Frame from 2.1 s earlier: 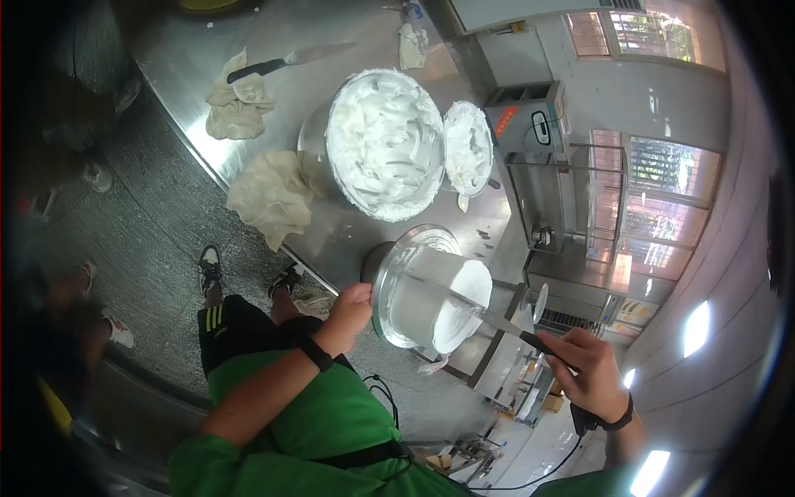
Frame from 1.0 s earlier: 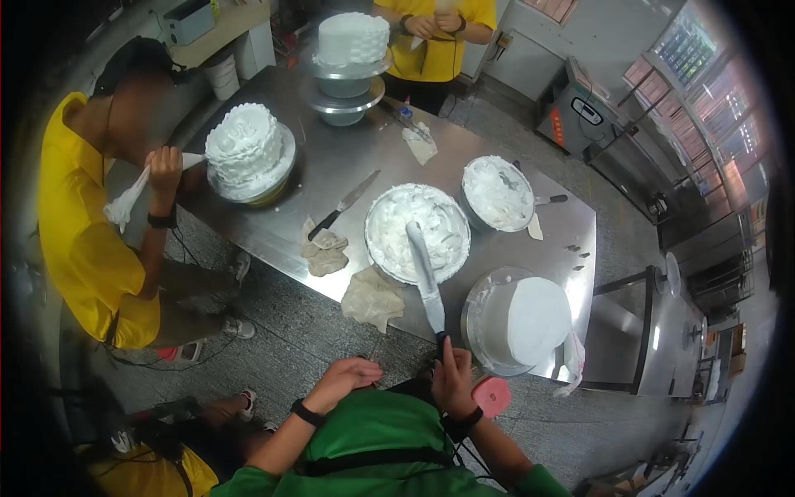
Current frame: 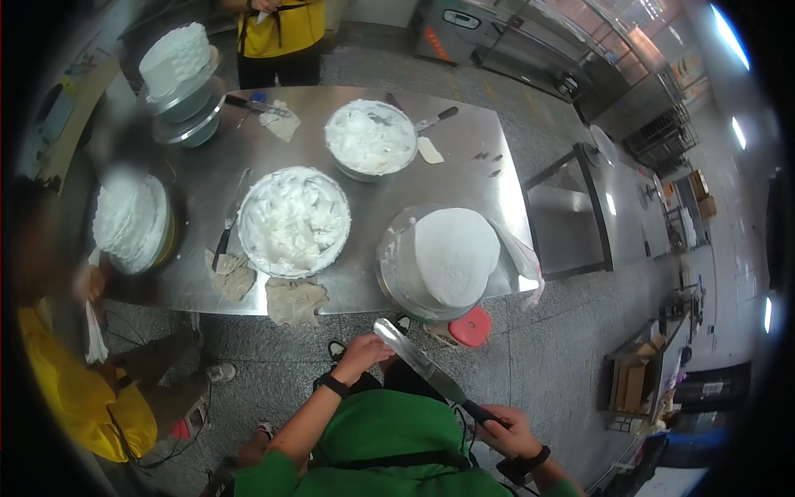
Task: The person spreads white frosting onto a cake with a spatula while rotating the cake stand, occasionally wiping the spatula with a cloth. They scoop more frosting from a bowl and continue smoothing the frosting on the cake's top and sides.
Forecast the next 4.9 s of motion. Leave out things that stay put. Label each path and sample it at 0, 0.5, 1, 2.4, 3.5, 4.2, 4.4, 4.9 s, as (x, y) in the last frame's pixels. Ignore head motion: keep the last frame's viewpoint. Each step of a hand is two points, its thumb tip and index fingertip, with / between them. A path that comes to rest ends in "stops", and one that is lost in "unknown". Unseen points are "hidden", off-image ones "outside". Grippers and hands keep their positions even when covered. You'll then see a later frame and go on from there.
black-handled icing spatula: (432, 373) (455, 375) (513, 358) (500, 370) (528, 249) (388, 245) (387, 246) (394, 248)
left hand: (381, 350)/(390, 343) (405, 340)/(401, 321) (419, 330)/(423, 327) (406, 331)/(394, 309) (394, 313)/(391, 297) (408, 320)/(404, 305) (406, 319)/(402, 305) (399, 315)/(395, 301)
right hand: (484, 425)/(477, 411) (508, 418)/(502, 396) (558, 388)/(549, 371) (556, 386)/(548, 375) (560, 270)/(547, 245) (427, 239)/(411, 230) (422, 238)/(407, 231) (430, 243)/(413, 235)

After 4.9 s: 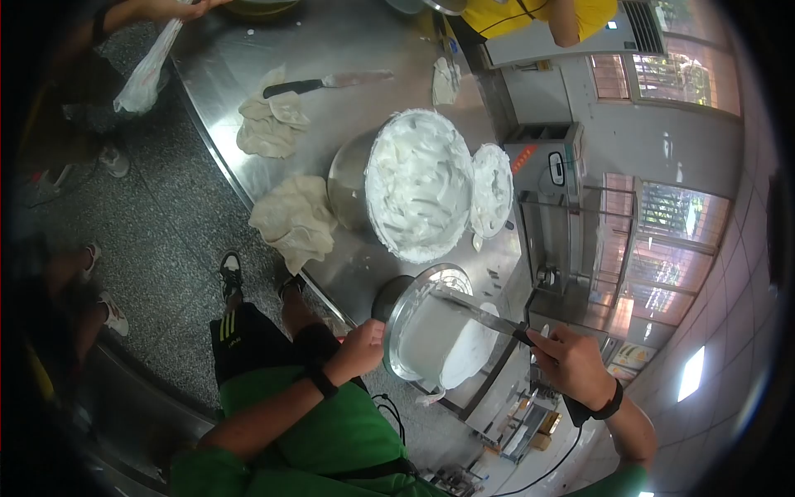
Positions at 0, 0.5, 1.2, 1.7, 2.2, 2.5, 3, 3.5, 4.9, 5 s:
left hand: (378, 343)/(385, 327) (384, 334)/(392, 316) (365, 348)/(374, 333) (379, 346)/(390, 324) (384, 346)/(396, 323) (382, 333)/(396, 311) (383, 339)/(399, 319) (381, 337)/(389, 308) (387, 336)/(398, 304) (388, 336)/(398, 306)

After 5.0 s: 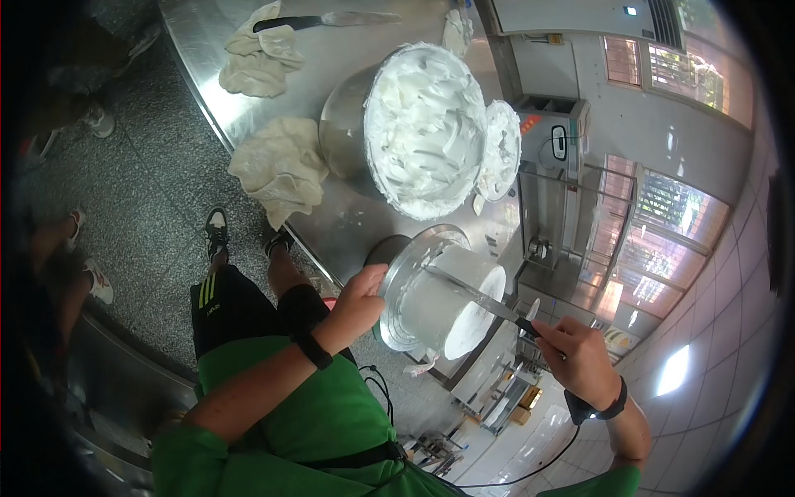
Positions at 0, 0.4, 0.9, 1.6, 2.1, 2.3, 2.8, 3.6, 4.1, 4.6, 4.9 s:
black-handled icing spatula: (499, 309) (498, 311) (516, 306) (552, 308) (535, 351) (507, 368) (432, 415) (422, 418) (425, 411) (428, 387) (426, 383)
left hand: (380, 303)/(393, 269) (379, 304)/(393, 268) (378, 307)/(394, 271) (364, 319)/(378, 299) (343, 330)/(356, 321) (334, 329)/(348, 320) (331, 355)/(349, 336) (323, 385)/(335, 368) (356, 299)/(365, 288) (378, 301)/(392, 295) (373, 311)/(384, 308)
right hand: (542, 345)/(538, 326) (540, 349)/(535, 330) (568, 346)/(563, 331) (590, 368)/(584, 355) (551, 416)/(546, 403) (519, 435)/(516, 423) (446, 456)/(448, 446) (440, 454)/(434, 446) (448, 460)/(443, 450) (427, 445)/(440, 431) (421, 441)/(436, 426)

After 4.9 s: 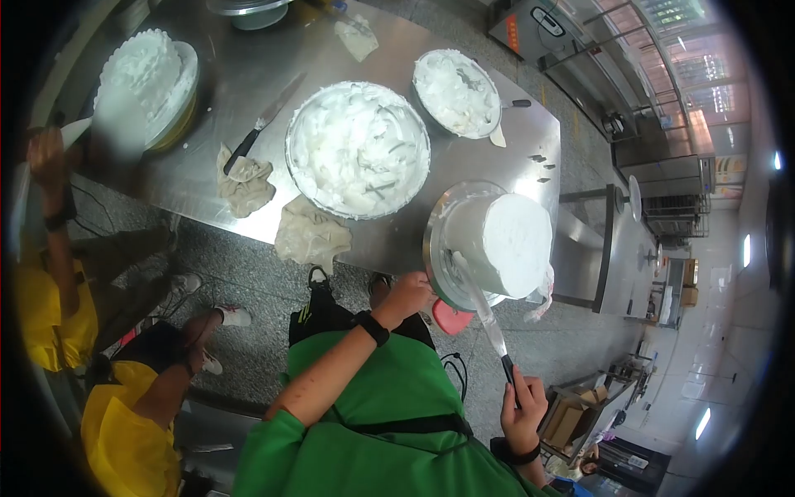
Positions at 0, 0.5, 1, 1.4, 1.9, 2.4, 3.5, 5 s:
black-handled icing spatula: (493, 332) (492, 337) (490, 337) (485, 340) (476, 287) (398, 184) (441, 221) (511, 250)
left hand: (428, 291)/(441, 283) (431, 293)/(437, 286) (429, 298)/(436, 290) (432, 296)/(435, 291) (392, 292)/(403, 287) (330, 309)/(348, 285) (344, 294)/(363, 281) (426, 277)/(431, 255)
right hand: (510, 387)/(516, 369) (506, 391)/(512, 374) (507, 392)/(511, 375) (504, 397)/(508, 380) (520, 355)/(515, 331) (431, 225)/(431, 230) (492, 275)/(477, 262) (585, 288)/(556, 263)

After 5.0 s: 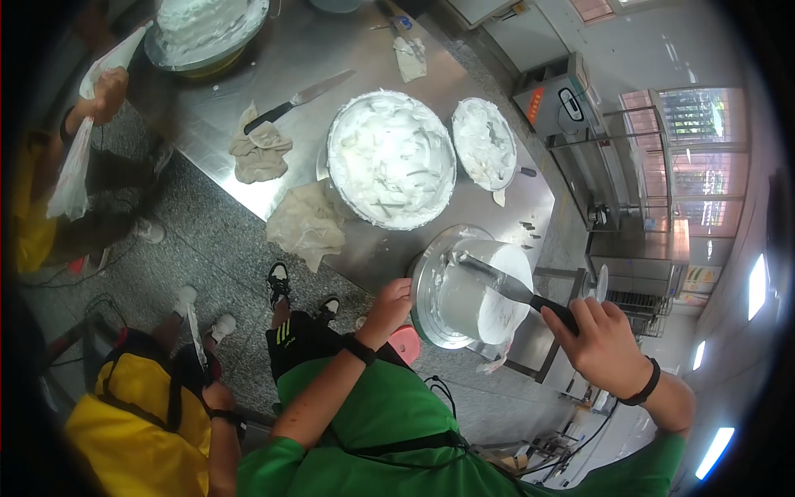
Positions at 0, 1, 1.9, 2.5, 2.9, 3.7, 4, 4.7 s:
black-handled icing spatula: (515, 291) (514, 221) (404, 157) (452, 183) (505, 222) (424, 166) (470, 204) (542, 284)
left hand: (409, 302)/(418, 282) (413, 310)/(419, 296) (400, 317)/(406, 304) (403, 314)/(410, 308) (405, 319)/(415, 313) (399, 319)/(407, 310) (402, 321)/(410, 314) (409, 313)/(415, 302)
right hand: (572, 337)/(554, 309) (586, 283)/(577, 256) (442, 180)/(429, 191) (505, 226)/(486, 219) (555, 261)/(537, 253) (453, 190)/(441, 201) (517, 238)/(498, 233) (602, 330)/(590, 301)

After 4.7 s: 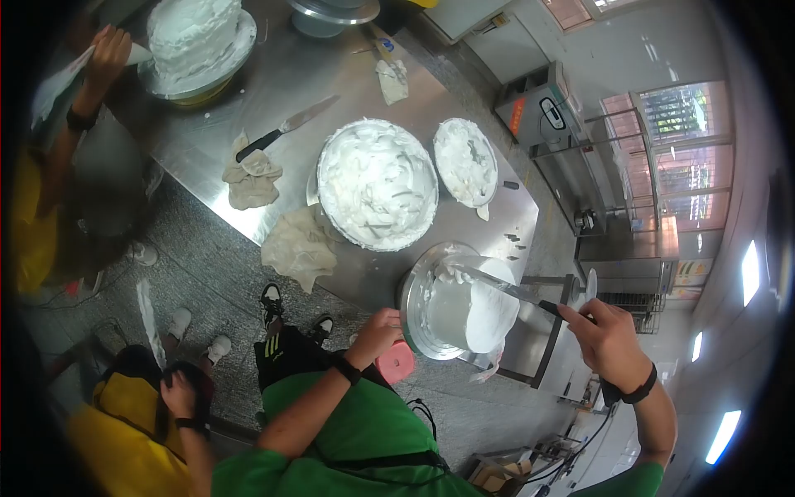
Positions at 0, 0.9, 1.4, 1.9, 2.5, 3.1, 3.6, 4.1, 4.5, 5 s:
black-handled icing spatula: (522, 294) (522, 263) (506, 278) (498, 286) (526, 244) (501, 280) (492, 289) (495, 276) (508, 260) (517, 252)
right hand: (583, 333)/(568, 308) (584, 292)/(558, 271) (565, 313)/(541, 288) (562, 318)/(536, 298) (586, 277)/(561, 253) (562, 312)/(533, 286) (559, 316)/(532, 299) (559, 299)/(533, 283) (574, 282)/(545, 263) (577, 269)/(559, 252)

